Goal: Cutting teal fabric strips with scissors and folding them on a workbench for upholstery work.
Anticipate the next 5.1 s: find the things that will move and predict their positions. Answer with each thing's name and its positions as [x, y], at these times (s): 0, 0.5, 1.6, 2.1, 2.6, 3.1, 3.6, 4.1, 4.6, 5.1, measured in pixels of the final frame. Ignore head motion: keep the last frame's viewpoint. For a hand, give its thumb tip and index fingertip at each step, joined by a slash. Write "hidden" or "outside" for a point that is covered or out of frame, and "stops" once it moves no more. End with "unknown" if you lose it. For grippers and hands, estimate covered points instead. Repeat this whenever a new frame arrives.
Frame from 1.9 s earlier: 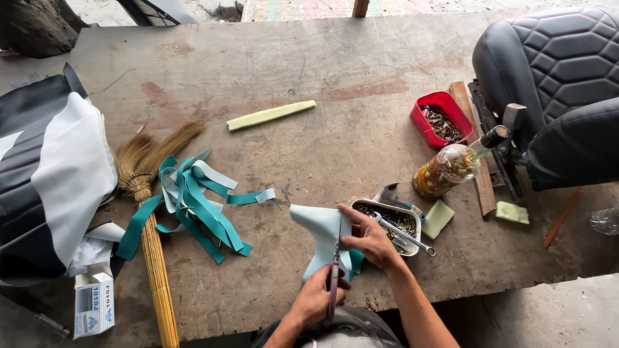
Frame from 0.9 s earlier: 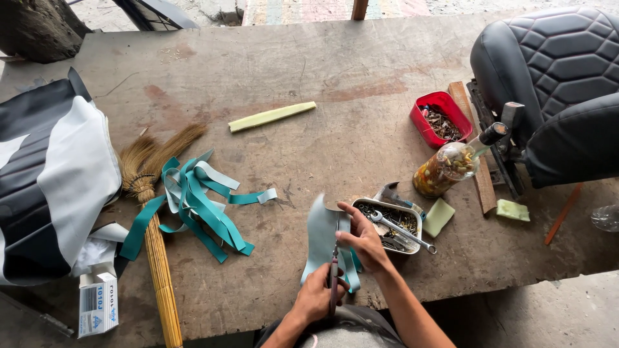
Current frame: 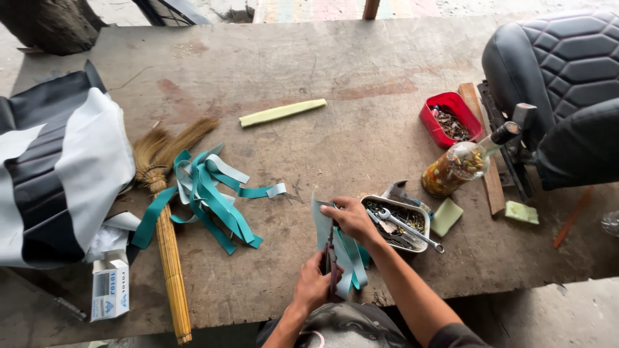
dark-handled scissors: [328, 253] [314, 257] [333, 265] stops
teal fabric piece with pale backing: [329, 237] [327, 183] [327, 206] [327, 215] [324, 220] [324, 220] [324, 214] [327, 222] [324, 224] [320, 231]
left hand: [337, 273]/[340, 265] [324, 277]/[325, 265] [338, 287]/[341, 278] [343, 287]/[343, 278] [338, 290]/[344, 282] [341, 289]/[344, 267] [341, 287]/[344, 276] [349, 288]/[344, 279] [341, 287]/[341, 279] [339, 288]/[341, 276]
right hand: [321, 208]/[330, 217] [330, 148]/[326, 135] [337, 235]/[339, 196] [340, 221]/[338, 204] [338, 243]/[336, 201] [335, 243]/[332, 205] [339, 239]/[339, 200] [343, 224]/[340, 204] [341, 222]/[338, 204] [337, 240]/[338, 202]

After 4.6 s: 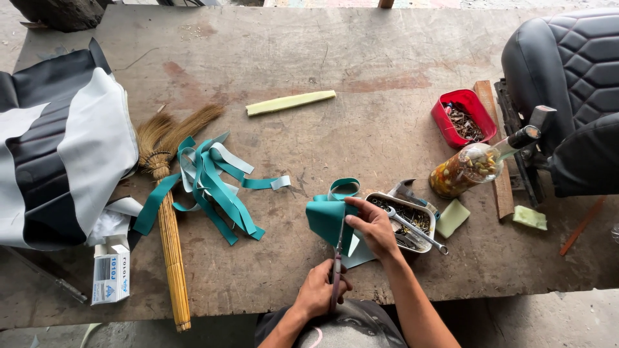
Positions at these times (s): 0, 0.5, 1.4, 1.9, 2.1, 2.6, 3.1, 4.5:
right hand: [346, 219]/[344, 200] [341, 238]/[343, 198] [346, 235]/[346, 197] [351, 219]/[347, 202] [342, 240]/[343, 202] [348, 228]/[345, 202] [347, 225]/[345, 202] [333, 226]/[338, 209]

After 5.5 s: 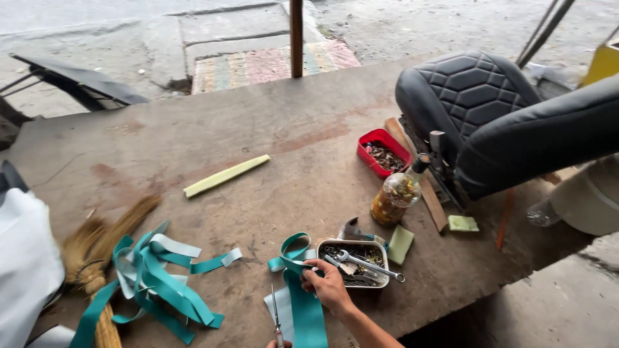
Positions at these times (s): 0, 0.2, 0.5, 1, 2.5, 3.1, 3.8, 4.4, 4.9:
dark-handled scissors: [297, 331] [297, 329] [298, 318] [292, 329] [294, 330] [303, 331] stops
teal fabric piece with pale backing: [306, 304] [306, 291] [282, 264] [281, 277] [280, 286] [286, 289] [285, 295] stops
right hand: [304, 270]/[301, 267] [302, 255]/[296, 257] [290, 242]/[286, 225] [292, 286]/[293, 257] [294, 301]/[287, 269] [299, 287]/[297, 259] [298, 292]/[294, 258] [301, 294]/[295, 260] [300, 283]/[294, 261]

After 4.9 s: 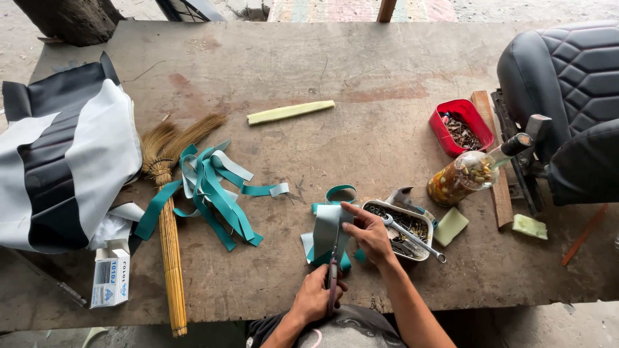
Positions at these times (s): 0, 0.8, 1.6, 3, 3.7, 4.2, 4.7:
left hand: [337, 290]/[339, 282] [336, 287]/[339, 267] [338, 289]/[337, 267] [337, 286]/[339, 276] [343, 285]/[340, 278] [336, 286]/[338, 276] [335, 282]/[336, 269]
right hand: [342, 226]/[342, 204] [337, 247]/[335, 203] [334, 254]/[336, 206] [337, 238]/[337, 205] [337, 229]/[333, 208] [332, 245]/[334, 206] [331, 243]/[331, 205]

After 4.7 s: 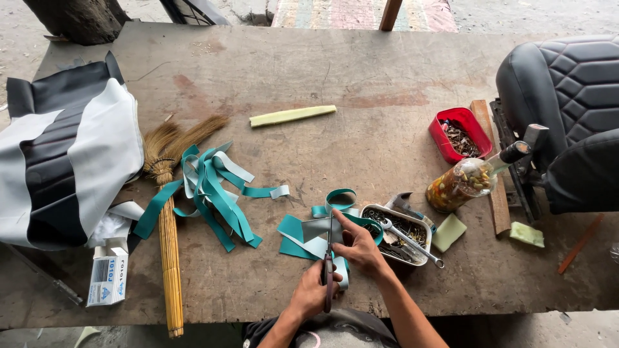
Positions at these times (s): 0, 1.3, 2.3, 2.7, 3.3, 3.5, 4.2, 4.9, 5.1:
teal fabric piece with pale backing: [315, 235] [321, 238] [323, 215] [317, 220] [314, 226] [315, 229] [318, 230] stops
right hand: [332, 246]/[333, 208] [328, 229]/[328, 232] [335, 222]/[339, 198] [321, 237]/[328, 209] [325, 249]/[321, 211] [325, 247]/[324, 209] [328, 233]/[326, 211] [329, 247]/[327, 206] [332, 236]/[330, 208]

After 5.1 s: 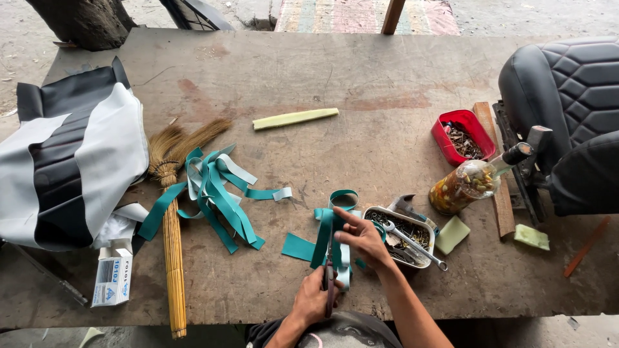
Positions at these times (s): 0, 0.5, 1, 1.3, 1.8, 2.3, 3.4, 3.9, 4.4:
right hand: [335, 237]/[333, 209] [333, 246]/[332, 206] [332, 248]/[331, 209] [338, 231]/[335, 210] [338, 230]/[336, 211] [335, 236]/[334, 211] [336, 246]/[333, 208] stops

